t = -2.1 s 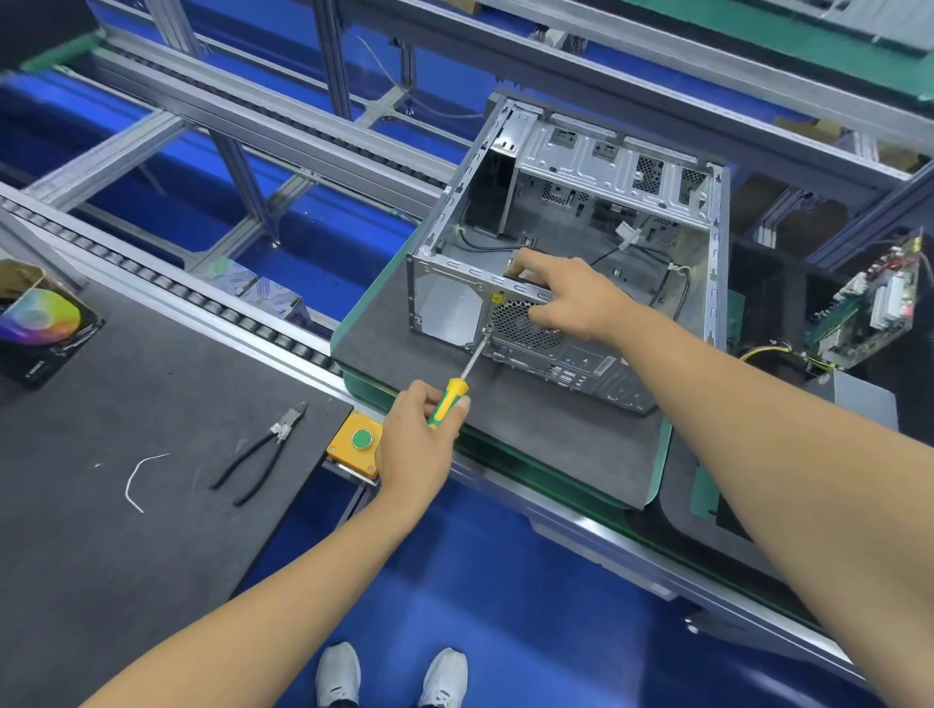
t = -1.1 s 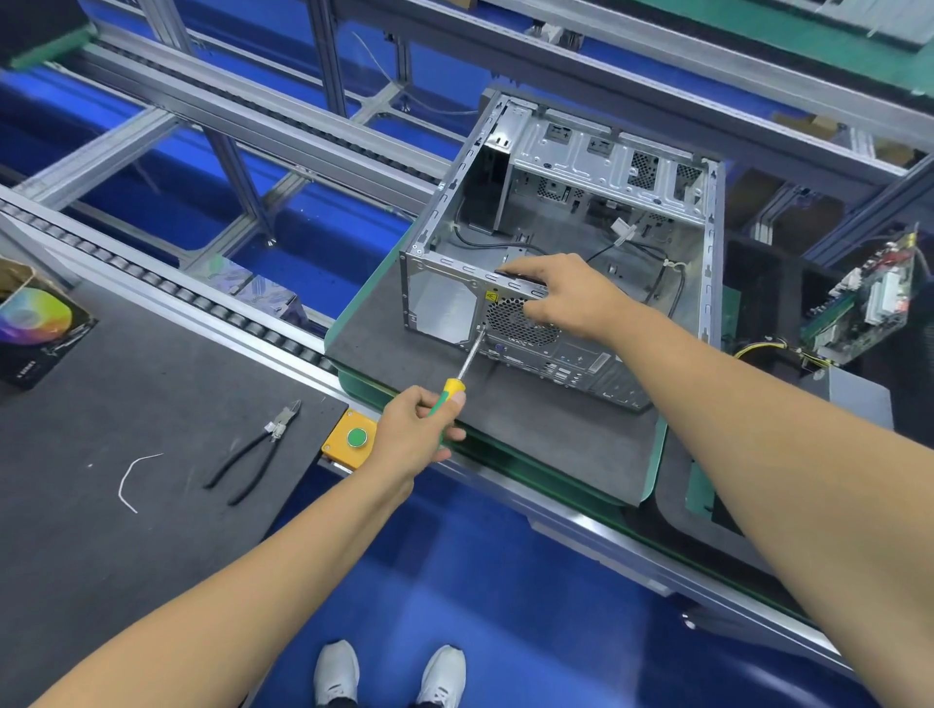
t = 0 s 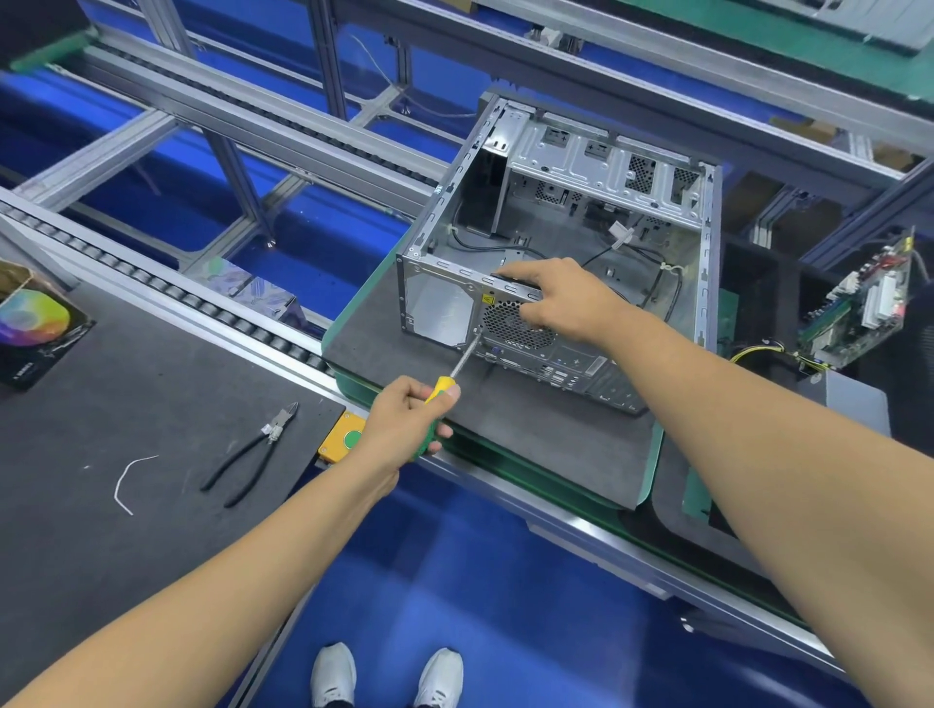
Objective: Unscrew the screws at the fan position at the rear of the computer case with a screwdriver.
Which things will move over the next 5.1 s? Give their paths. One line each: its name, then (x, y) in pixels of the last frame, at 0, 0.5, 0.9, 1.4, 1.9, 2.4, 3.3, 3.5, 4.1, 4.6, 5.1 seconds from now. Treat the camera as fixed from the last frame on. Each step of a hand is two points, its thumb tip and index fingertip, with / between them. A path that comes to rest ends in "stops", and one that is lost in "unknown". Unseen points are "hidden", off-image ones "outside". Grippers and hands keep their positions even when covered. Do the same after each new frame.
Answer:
green and yellow screwdriver: (444, 388) (449, 389) (449, 391) (457, 391) (462, 395) (453, 392) (446, 435) (443, 438) (437, 421) (453, 398) (451, 392)
left hand: (454, 384)/(432, 402) (465, 388)/(439, 399) (452, 369)/(454, 399) (453, 371)/(467, 404) (460, 376)/(478, 403) (449, 373)/(465, 380) (475, 355)/(479, 347) (473, 353)/(478, 343) (467, 383)/(449, 365) (482, 394)/(471, 378) (468, 389)/(468, 360)

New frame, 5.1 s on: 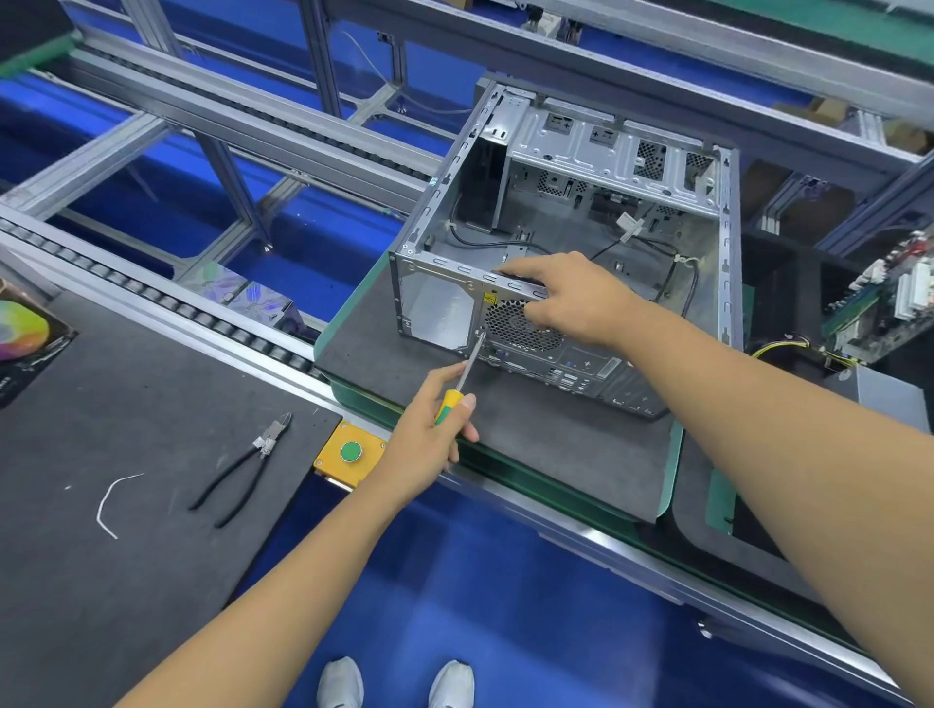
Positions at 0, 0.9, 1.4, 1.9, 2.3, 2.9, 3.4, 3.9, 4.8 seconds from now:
left hand: (471, 396)/(470, 364) (465, 397)/(465, 366) (466, 398)/(463, 366) (467, 398)/(464, 365) (466, 393)/(462, 363) (480, 398)/(441, 407) (460, 379)/(480, 408) (465, 389)/(479, 408) (454, 395)/(461, 367)
right hand: (533, 311)/(487, 278) (534, 313)/(488, 278) (533, 313)/(489, 279) (535, 313)/(489, 278) (535, 314)/(487, 278) (530, 318)/(506, 296) (531, 315)/(509, 295) (532, 316)/(522, 306) (529, 319)/(517, 310)

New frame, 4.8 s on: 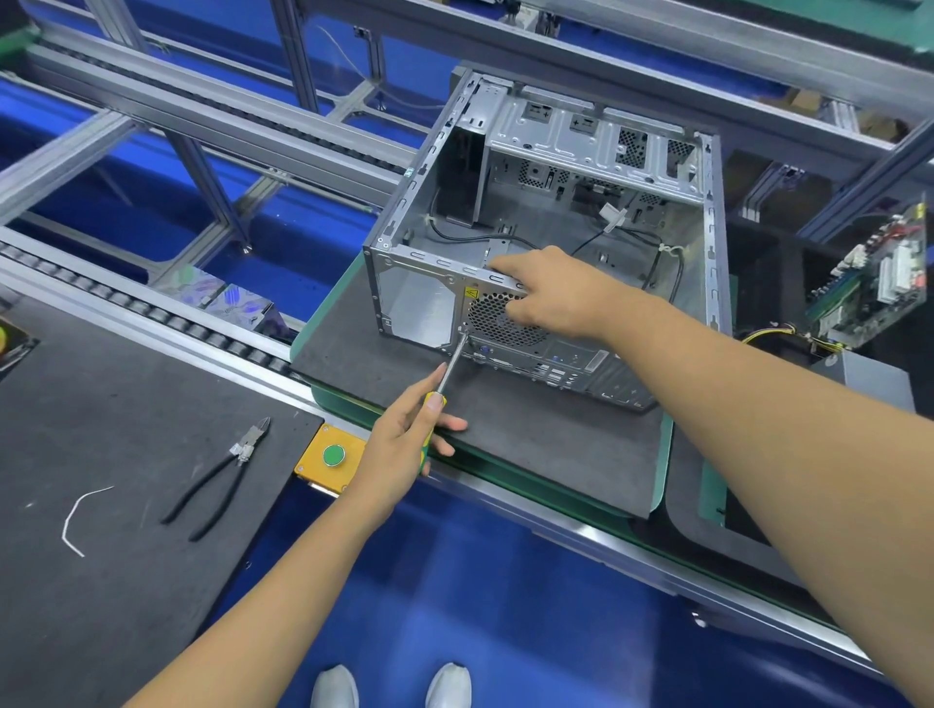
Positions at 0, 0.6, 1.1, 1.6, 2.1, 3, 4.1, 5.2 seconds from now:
left hand: (438, 393)/(444, 364) (437, 394)/(443, 366) (435, 392)/(441, 367) (433, 389)/(443, 368) (438, 378)/(445, 364) (433, 377)/(452, 413) (438, 391)/(445, 362) (435, 391)/(444, 366)
right hand: (512, 312)/(500, 303) (516, 309)/(501, 301) (515, 311)/(508, 303) (513, 309)/(498, 297) (513, 306)/(495, 288) (513, 304)/(492, 282) (504, 312)/(492, 297) (503, 311)/(494, 300)

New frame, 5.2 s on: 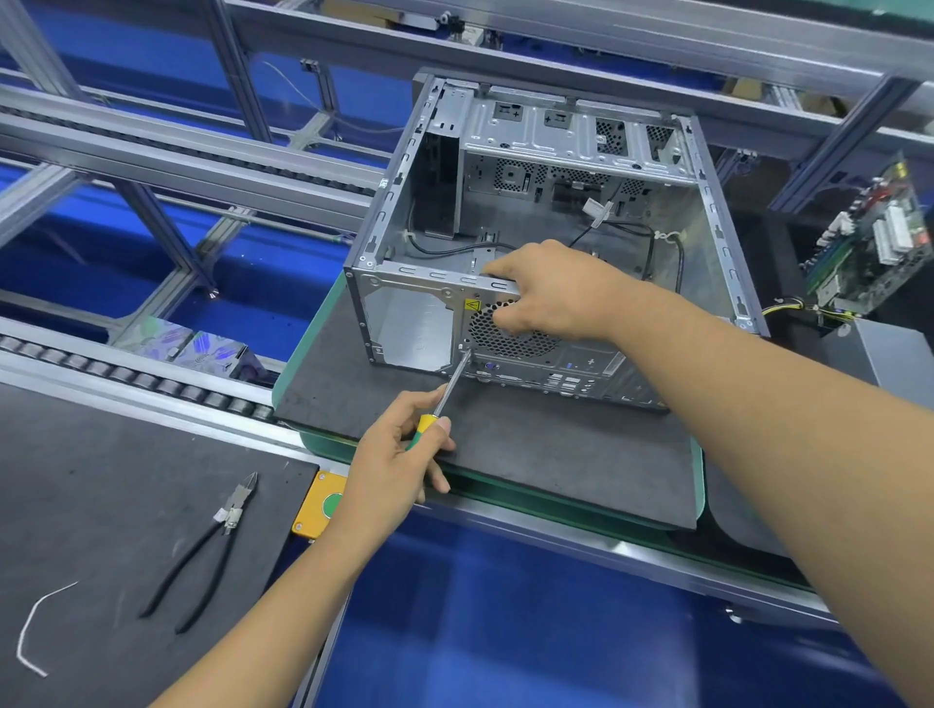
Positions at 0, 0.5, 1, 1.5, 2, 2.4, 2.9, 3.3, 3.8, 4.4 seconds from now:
green and yellow screwdriver: (429, 422) (427, 423) (428, 427) (448, 423) (451, 384) stops
left hand: (442, 419)/(449, 390) (442, 419)/(447, 393) (441, 424)/(446, 394) (467, 427)/(455, 396) (466, 379)/(450, 364) (462, 359)/(456, 353) (464, 354)/(456, 359) (462, 357)/(456, 358) (463, 356)/(453, 358) (439, 349)/(430, 350)
right hand: (508, 320)/(497, 309) (509, 318)/(488, 306) (507, 317)/(484, 305) (503, 314)/(479, 292) (500, 313)/(476, 282) (498, 312)/(473, 279) (485, 296)/(493, 314) (499, 263)/(482, 291) (498, 265)/(482, 291) (508, 249)/(502, 287)

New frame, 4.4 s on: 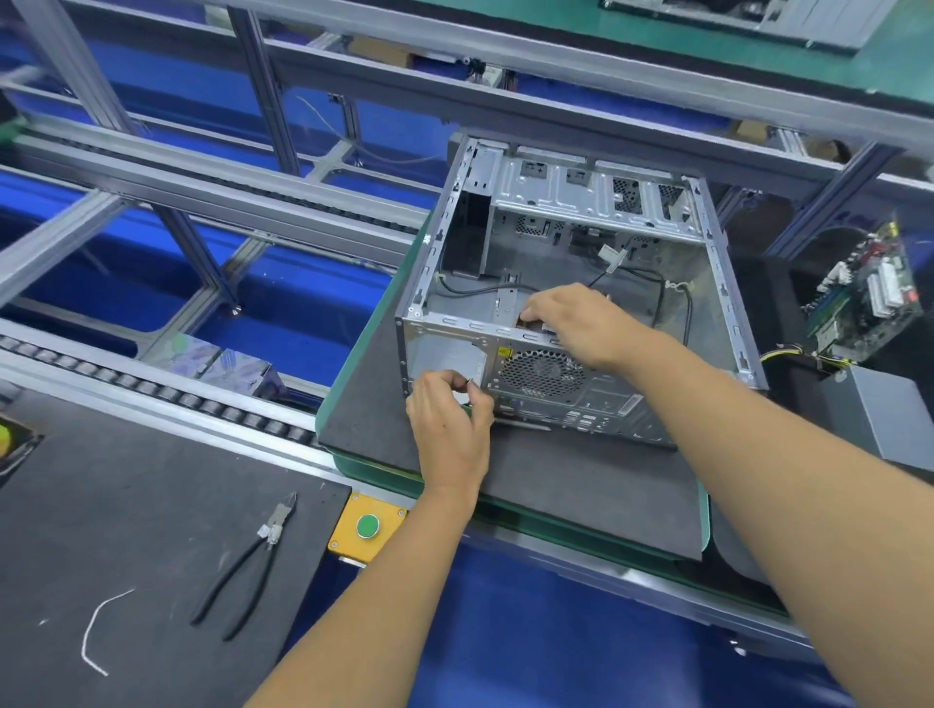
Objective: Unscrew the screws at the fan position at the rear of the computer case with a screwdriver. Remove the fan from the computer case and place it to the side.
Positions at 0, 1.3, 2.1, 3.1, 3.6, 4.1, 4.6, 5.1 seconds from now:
black cooling fan: hidden (598, 293) (698, 219) (866, 367) (875, 477) (928, 497) (787, 435) (748, 443)
left hand: (470, 387)/(462, 387) (545, 231)/(550, 241) (641, 184)/(638, 201) (910, 287)/(862, 293) (870, 407)/(847, 415) (818, 423)/(806, 426) (762, 434)/(758, 430) (751, 446)/(752, 441)
right hand: (536, 301)/(529, 334) (673, 272)/(636, 257) (768, 219)/(736, 198) (900, 366)/(898, 322) (916, 497)/(909, 482) outside (814, 450)/(839, 445) (754, 452)/(775, 446)

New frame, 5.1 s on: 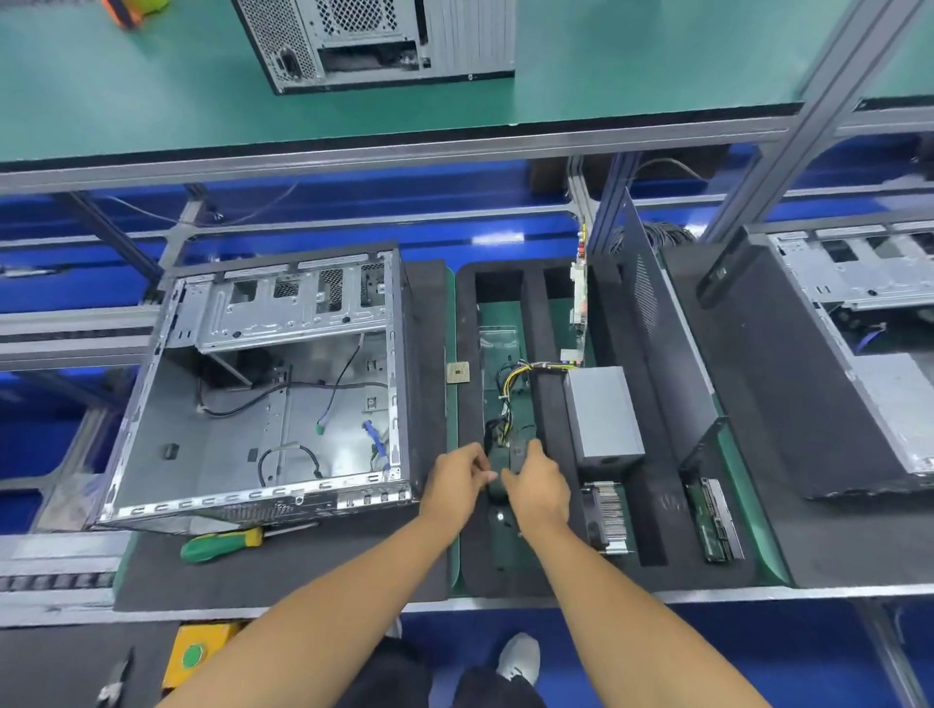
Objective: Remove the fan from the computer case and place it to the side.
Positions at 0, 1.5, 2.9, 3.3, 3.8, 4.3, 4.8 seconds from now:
green and yellow screwdriver: (245, 539) (245, 539) (129, 446) (118, 451) (39, 605) (30, 662) (33, 687)
open metal computer case: (273, 391) (277, 399) (275, 420) (274, 417) (264, 416) stops
left hand: (491, 477)/(486, 476) (398, 535)/(428, 518) (117, 480)/(98, 463) (129, 476)/(94, 464) (47, 612)/(37, 624) (37, 676)/(3, 695) (32, 704)/outside
right hand: (508, 473)/(526, 460) (402, 455)/(401, 414) (389, 480)/(365, 448) (388, 471)/(373, 431) outside/(150, 694) outside/(174, 688) outside/(172, 694)

